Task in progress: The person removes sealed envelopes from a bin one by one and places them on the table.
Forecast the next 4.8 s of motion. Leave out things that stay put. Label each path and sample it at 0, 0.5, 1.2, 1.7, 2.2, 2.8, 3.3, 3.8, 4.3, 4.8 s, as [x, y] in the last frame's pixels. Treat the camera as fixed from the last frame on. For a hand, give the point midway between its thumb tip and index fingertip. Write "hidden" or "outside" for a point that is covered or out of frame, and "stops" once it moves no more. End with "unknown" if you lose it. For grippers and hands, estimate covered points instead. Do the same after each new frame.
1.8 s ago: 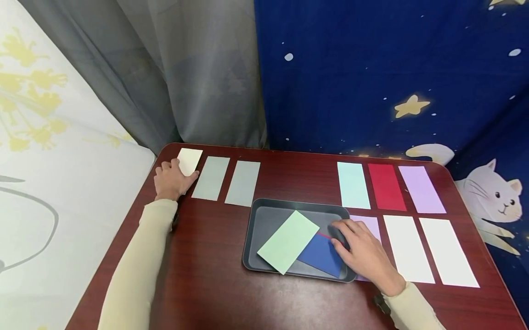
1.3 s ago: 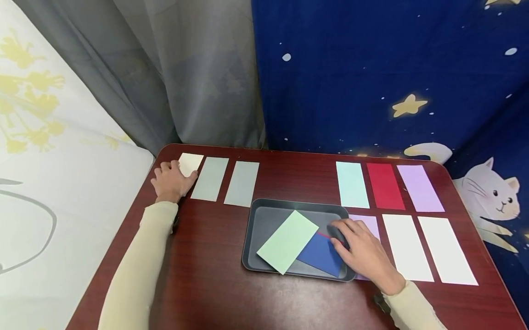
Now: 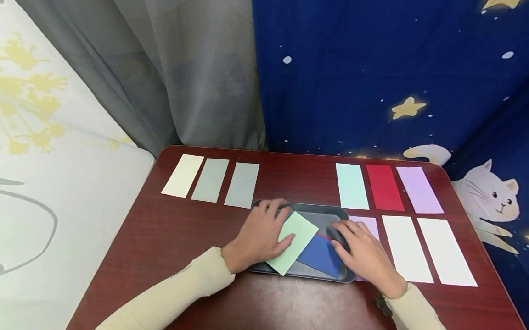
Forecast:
light green envelope: [288, 243] [289, 242] [290, 242] [287, 231] [259, 221] [232, 228] [231, 238] stops
left hand: [286, 222] [297, 244] [298, 242] [290, 231] [262, 223] [234, 226] [233, 233] [232, 237] [235, 229] [271, 228]

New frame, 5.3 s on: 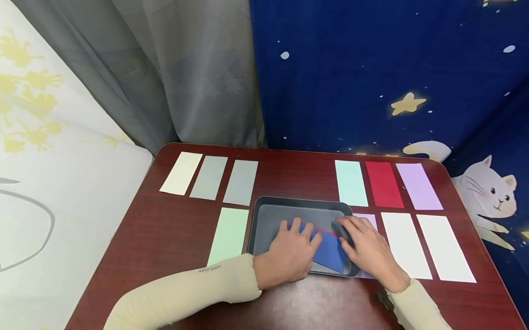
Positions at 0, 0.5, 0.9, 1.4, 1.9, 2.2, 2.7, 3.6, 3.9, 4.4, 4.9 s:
dark blue envelope: [317, 247] [316, 247] [315, 248] [311, 246] [309, 243] [309, 243] [308, 242] [307, 237] [297, 221] [253, 214] [214, 215]
left hand: [309, 246] [320, 254] [319, 254] [316, 250] [312, 247] [311, 247] [312, 242] [309, 239] [297, 223] [254, 210] [211, 209]

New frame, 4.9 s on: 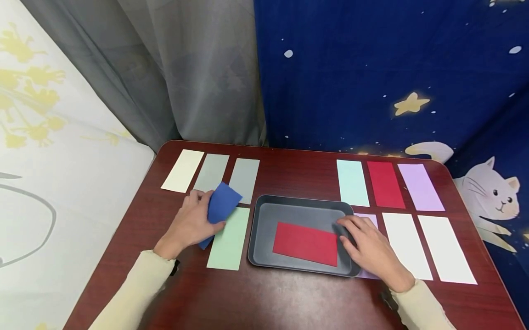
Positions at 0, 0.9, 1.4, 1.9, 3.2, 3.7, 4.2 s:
dark blue envelope: [215, 214] [195, 229] stops
red envelope: [305, 244] [305, 244] [305, 244] [305, 244] [298, 226] [257, 215] hidden
left hand: [212, 207] [191, 219] [237, 208] [291, 235] [285, 227] [245, 217] unknown

